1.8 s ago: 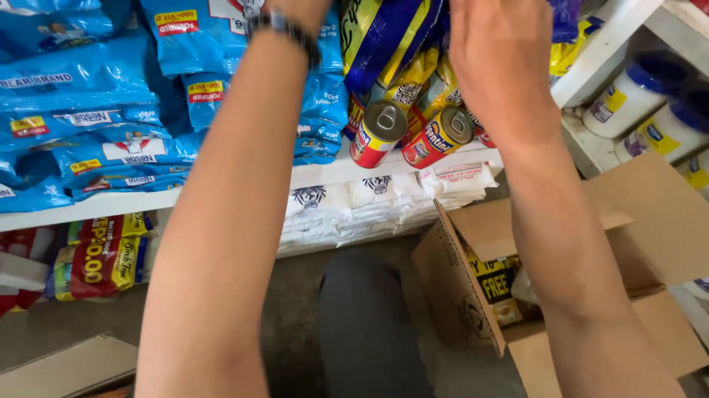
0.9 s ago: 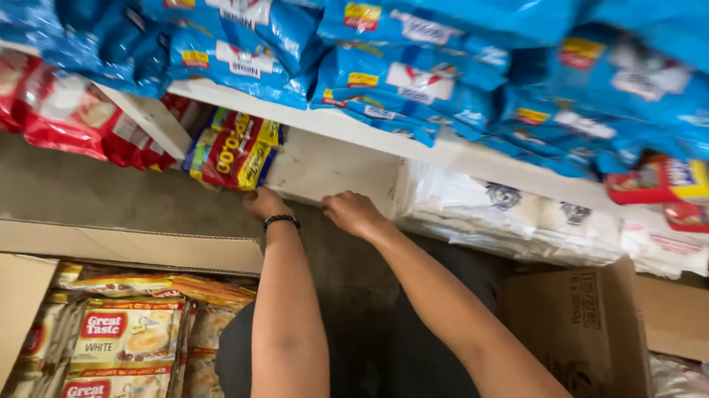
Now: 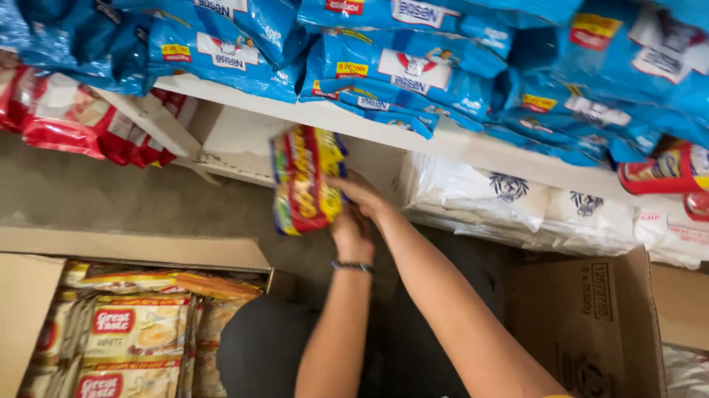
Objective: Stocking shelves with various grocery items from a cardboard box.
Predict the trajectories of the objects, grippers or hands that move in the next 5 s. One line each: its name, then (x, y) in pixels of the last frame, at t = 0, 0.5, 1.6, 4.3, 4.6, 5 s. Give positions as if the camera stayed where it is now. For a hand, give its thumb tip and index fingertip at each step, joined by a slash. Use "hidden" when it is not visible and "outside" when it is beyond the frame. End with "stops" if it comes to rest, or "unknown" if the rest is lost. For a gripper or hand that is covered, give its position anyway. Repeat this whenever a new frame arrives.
red, yellow and blue Birch Tree milk pack: (308, 179) (373, 244) outside hidden hidden hidden
left hand: (346, 200)/(347, 197) (322, 272)/(348, 244) outside outside outside (133, 382)/(136, 368)
right hand: (324, 173)/(319, 179) (369, 229)/(350, 203) outside (431, 200)/(390, 206) (230, 278)/(173, 291) (205, 296)/(192, 294)

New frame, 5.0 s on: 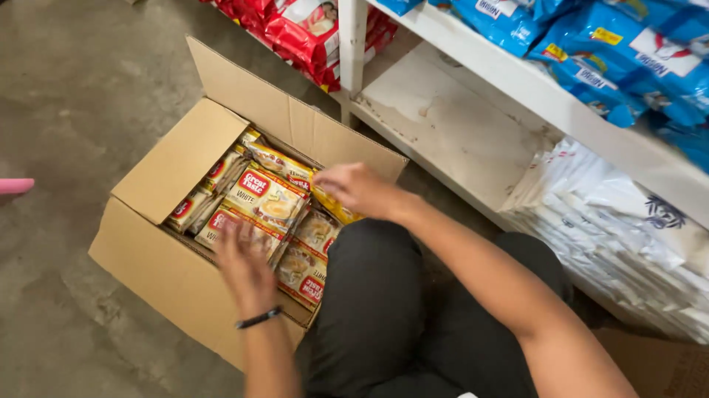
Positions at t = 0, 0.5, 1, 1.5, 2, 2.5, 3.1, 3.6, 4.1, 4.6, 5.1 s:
strip of Great Taste White coffee sachets: (255, 212) (249, 224) (245, 223) (293, 188) (484, 144) (615, 140) (446, 170) (476, 203) (343, 201) (325, 192) (507, 176)
left hand: (227, 228)/(228, 221) (258, 262)/(264, 257) (241, 253)/(242, 250) (317, 262)/(302, 248) (538, 271)/(491, 254) (654, 280)/(667, 232) (440, 153)/(436, 125) (434, 100)/(451, 129) (388, 98)/(398, 112) (287, 99)/(306, 88) (458, 235)/(485, 164)
right hand: (324, 188)/(314, 181) (314, 217)/(307, 213) (307, 193)/(301, 186) (369, 277)/(359, 167) (423, 242)/(417, 199) (532, 221)/(537, 167) (466, 233)/(449, 198) (503, 145)/(485, 137) (484, 162)/(434, 175) (469, 234)/(445, 219) (566, 146)/(543, 107)

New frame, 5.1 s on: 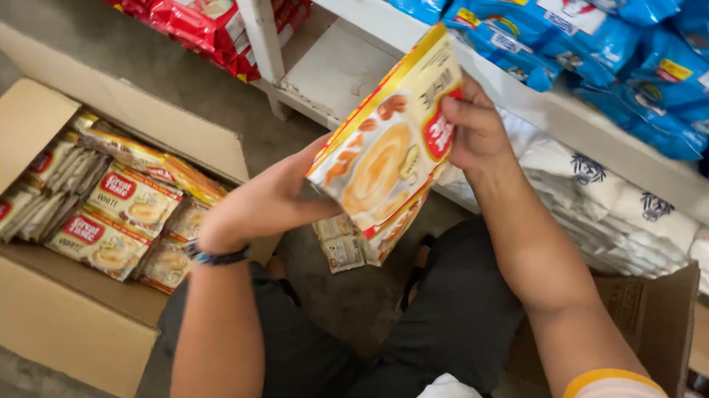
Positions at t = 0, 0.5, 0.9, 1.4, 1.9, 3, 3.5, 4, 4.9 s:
strip of Great Taste White coffee sachets: (388, 144) (346, 126) (352, 119) (350, 102) (242, 139) (350, 113) (372, 129) (365, 132) (216, 121)
left hand: (343, 211)/(359, 135) (300, 113)/(303, 95) (276, 102)/(319, 80) (346, 117)/(337, 95) (119, 93)/(105, 78) (313, 128)/(311, 101) (294, 113)/(343, 103) (341, 149)/(333, 116) (168, 116)/(131, 97)
right hand: (444, 107)/(421, 70) (398, 78)/(398, 55) (410, 64)/(408, 62) (449, 59)/(451, 29) (365, 202)/(350, 196) (448, 98)/(456, 41) (444, 78)/(465, 34) (427, 102)/(425, 64) (369, 205)/(351, 189)

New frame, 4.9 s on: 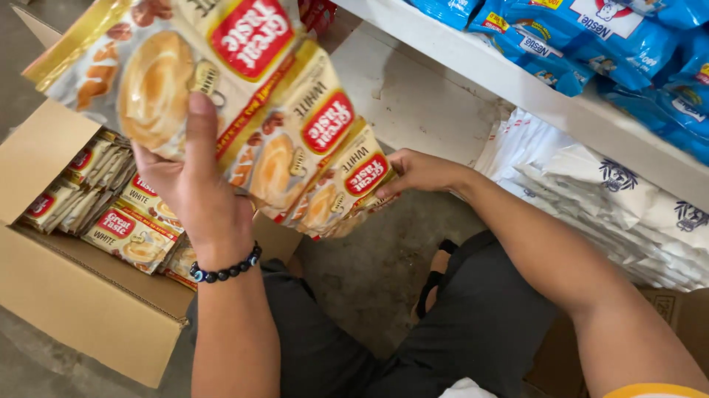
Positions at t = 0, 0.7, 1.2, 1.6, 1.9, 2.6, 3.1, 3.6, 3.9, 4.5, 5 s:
strip of Great Taste White coffee sachets: (238, 111) (239, 138) (360, 136) (370, 168) (354, 151) (364, 168) (367, 183) (379, 182) (375, 197) (432, 155) (444, 146)
left hand: (198, 100)/(165, 83) (121, 102)/(76, 91) (320, 125)/(303, 99) (336, 150)/(338, 139) (307, 145)/(326, 137) (297, 149)/(326, 144) (357, 170)/(371, 173) (332, 190)/(351, 174) (339, 185)/(353, 177) (389, 159)/(374, 160) (414, 148)/(410, 155)
right hand: (380, 199)/(362, 183) (417, 175)/(399, 144) (506, 78)/(434, 104) (406, 132)/(414, 78) (401, 139)/(395, 107) (394, 148)/(379, 141) (371, 206)/(359, 178) (404, 174)/(427, 126) (410, 209)/(400, 201) (426, 184)/(434, 181) (440, 186)/(435, 184)

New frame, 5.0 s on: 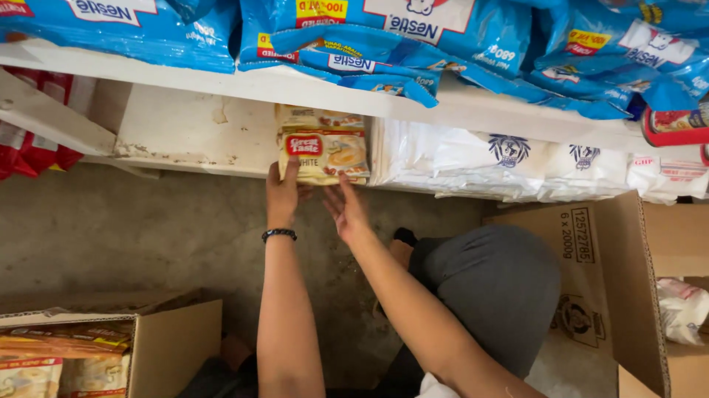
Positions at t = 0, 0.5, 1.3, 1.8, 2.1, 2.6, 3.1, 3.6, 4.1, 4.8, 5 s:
strip of Great Taste White coffee sachets: (321, 144) (331, 142) (301, 144) stops
strip of Great Taste White coffee sachets: (28, 379) (28, 379) (28, 379) (28, 379) (25, 393) outside outside outside (132, 355) outside outside
left hand: (292, 158)/(294, 163) (298, 158)/(281, 165) (17, 365)/outside (98, 376)/(87, 374) (93, 378)/(88, 377) outside/(5, 368) outside (145, 330)/(120, 263) outside outside/(359, 392) outside
right hand: (343, 180)/(339, 176) (346, 178)/(341, 178) (212, 293)/(219, 297) outside outside/(101, 395) outside/(67, 391) (143, 332)/(135, 304) unknown

